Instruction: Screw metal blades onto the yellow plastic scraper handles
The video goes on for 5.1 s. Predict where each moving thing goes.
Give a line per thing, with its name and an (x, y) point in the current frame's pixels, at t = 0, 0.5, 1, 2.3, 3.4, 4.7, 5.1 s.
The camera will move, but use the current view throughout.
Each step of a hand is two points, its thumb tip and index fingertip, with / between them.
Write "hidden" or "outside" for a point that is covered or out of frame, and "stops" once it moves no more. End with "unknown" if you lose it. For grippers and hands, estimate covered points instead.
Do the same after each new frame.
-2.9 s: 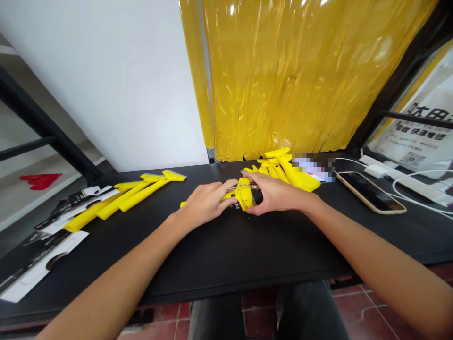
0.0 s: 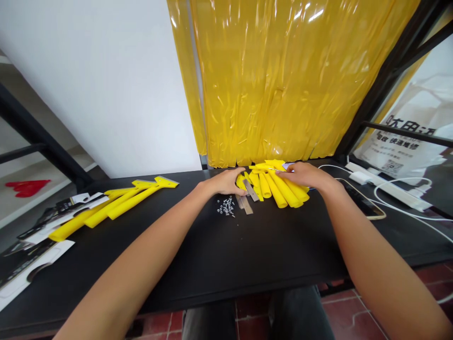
yellow plastic scraper handle: (292, 179) (292, 181) (290, 174) (297, 189) stops
yellow scraper with metal blade: (136, 199) (136, 199) (136, 199) (136, 199) (171, 214) (181, 221) (186, 224)
small red-handled screwdriver: (289, 170) (290, 170) (289, 165) (289, 168) (237, 190) (232, 198) (232, 197)
left hand: (247, 195)/(247, 169) (244, 193)/(243, 165) (233, 192)/(246, 171) (193, 175)/(185, 163) (203, 186)/(199, 194) (210, 190)/(201, 203) (212, 194)/(206, 204)
right hand: (276, 172)/(288, 179) (278, 172)/(288, 180) (279, 169)/(288, 176) (277, 168)/(285, 175) (235, 193)/(230, 193) (230, 199)/(238, 209) (229, 197)/(229, 208)

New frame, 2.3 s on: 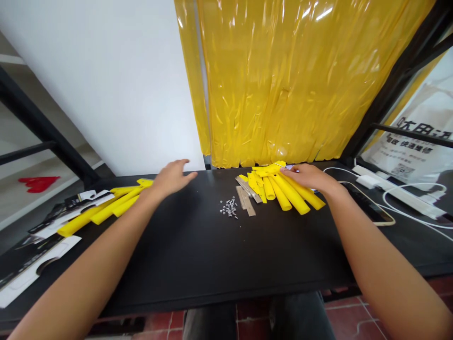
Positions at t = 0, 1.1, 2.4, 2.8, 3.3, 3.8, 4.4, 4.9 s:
yellow scraper with metal blade: (130, 203) (173, 214) (183, 221) (188, 224) (189, 225) (188, 222) (190, 226) (200, 245)
small red-handled screwdriver: (293, 170) (240, 191) (235, 200) (235, 198) (236, 193) (236, 191) (234, 197) (241, 193)
left hand: (196, 175)/(189, 163) (206, 187)/(201, 194) (213, 191)/(204, 203) (215, 195)/(208, 205) (219, 199)/(216, 209) (213, 190)/(212, 209) (217, 192)/(213, 208) (225, 205)/(223, 217)
right hand: (280, 170)/(289, 177) (238, 194)/(233, 194) (232, 200)/(241, 210) (232, 198)/(232, 209) (236, 197)/(231, 195) (234, 196)/(232, 197) (237, 196)/(231, 187) (242, 191)/(239, 186)

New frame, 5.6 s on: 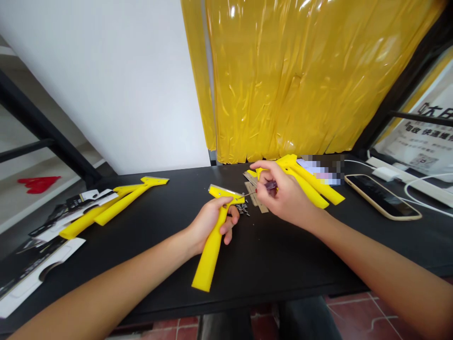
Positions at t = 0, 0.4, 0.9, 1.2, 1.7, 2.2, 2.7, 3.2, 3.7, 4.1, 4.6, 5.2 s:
small red-handled screwdriver: (262, 190) (261, 190) (263, 189) (264, 193) (261, 198) (257, 199) (257, 194) (257, 191) stops
left hand: (233, 196)/(235, 219) (232, 197)/(235, 219) (243, 207)/(242, 214) (242, 207)/(243, 215) (240, 204)/(241, 210) (238, 201)/(237, 213) (240, 203)/(241, 210) (238, 200)/(240, 205) (244, 199)/(245, 207) (244, 200)/(244, 210) stops
right hand: (258, 186)/(250, 171) (257, 188)/(249, 173) (260, 185)/(254, 175) (263, 190)/(252, 184) (257, 195)/(245, 180) (253, 200)/(240, 188) (253, 194)/(244, 183) (256, 194)/(247, 191) (263, 178)/(260, 187) stops

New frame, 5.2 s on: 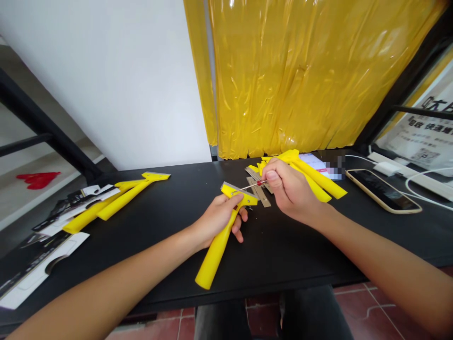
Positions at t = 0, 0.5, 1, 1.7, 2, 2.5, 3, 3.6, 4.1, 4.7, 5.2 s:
left hand: (245, 193)/(247, 205) (246, 193)/(248, 207) (247, 195)/(247, 209) (250, 197)/(247, 211) (248, 196)/(247, 209) (245, 195)/(241, 196) (246, 197)/(245, 198) (252, 199)/(245, 199) (238, 191)/(243, 195) (241, 189)/(243, 197) (240, 189)/(239, 195)
right hand: (267, 174)/(264, 182) (266, 180)/(263, 187) (262, 187)/(259, 188) (261, 189)/(253, 181) (261, 192)/(249, 178) (256, 190)/(249, 180) (265, 177)/(258, 173) (261, 189)/(252, 180) (260, 185)/(252, 180) (257, 189)/(250, 177) (261, 187)/(253, 184)

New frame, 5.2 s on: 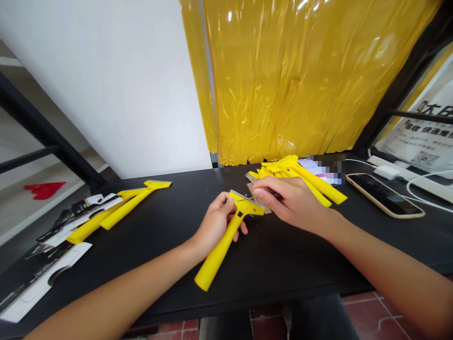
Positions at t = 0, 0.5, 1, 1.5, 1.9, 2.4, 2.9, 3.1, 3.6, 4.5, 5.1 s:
right hand: (260, 196)/(252, 193) (260, 194)/(249, 175) (263, 195)/(250, 177) (262, 194)/(252, 172) (261, 191)/(252, 172) (263, 196)/(251, 171) (265, 198)/(250, 178) (265, 201)/(249, 173) (259, 195)/(250, 174) (261, 199)/(246, 181) (260, 199)/(247, 186)

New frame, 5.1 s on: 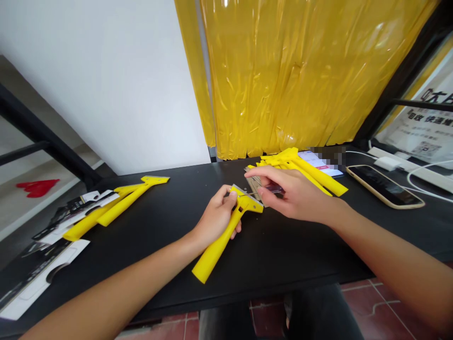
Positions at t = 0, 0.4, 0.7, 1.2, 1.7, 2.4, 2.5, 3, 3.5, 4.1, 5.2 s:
yellow scraper with metal blade: (222, 238) (221, 238) (220, 237) (220, 238) (220, 239) (211, 224) (209, 219) (211, 213) (217, 222) (224, 231) (213, 224)
small red-handled screwdriver: (263, 191) (263, 192) (263, 192) (264, 189) (263, 192) (262, 181) (258, 177) (261, 178) (259, 179) (251, 189) (255, 192)
left hand: (241, 191)/(241, 198) (240, 191)/(239, 199) (242, 191)/(241, 197) (241, 193)/(240, 198) (238, 192)/(234, 200) (237, 187)/(236, 196) (235, 185)/(235, 191) (234, 184)/(224, 180) (240, 187)/(233, 185) (250, 197)/(242, 195) (247, 204)/(243, 201)
right hand: (260, 192)/(246, 178) (263, 193)/(245, 180) (260, 192)/(247, 182) (259, 185)/(250, 179) (258, 190)/(245, 177) (260, 185)/(251, 179) (259, 181)/(254, 179) (258, 184)/(252, 181) (249, 183)/(250, 180) (245, 191)/(243, 191) (244, 198)/(243, 193)

